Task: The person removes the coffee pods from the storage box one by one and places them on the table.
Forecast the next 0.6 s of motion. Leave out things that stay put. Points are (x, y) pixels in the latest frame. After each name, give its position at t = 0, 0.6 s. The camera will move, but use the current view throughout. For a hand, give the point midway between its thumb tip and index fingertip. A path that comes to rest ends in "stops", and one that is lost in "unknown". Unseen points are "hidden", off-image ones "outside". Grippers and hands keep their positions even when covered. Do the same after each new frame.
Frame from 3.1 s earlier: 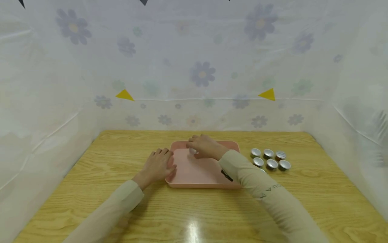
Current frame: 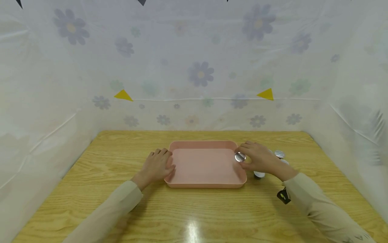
small coffee pod with silver foil lid: (240, 157) (254, 158)
right hand: (239, 159) (252, 159)

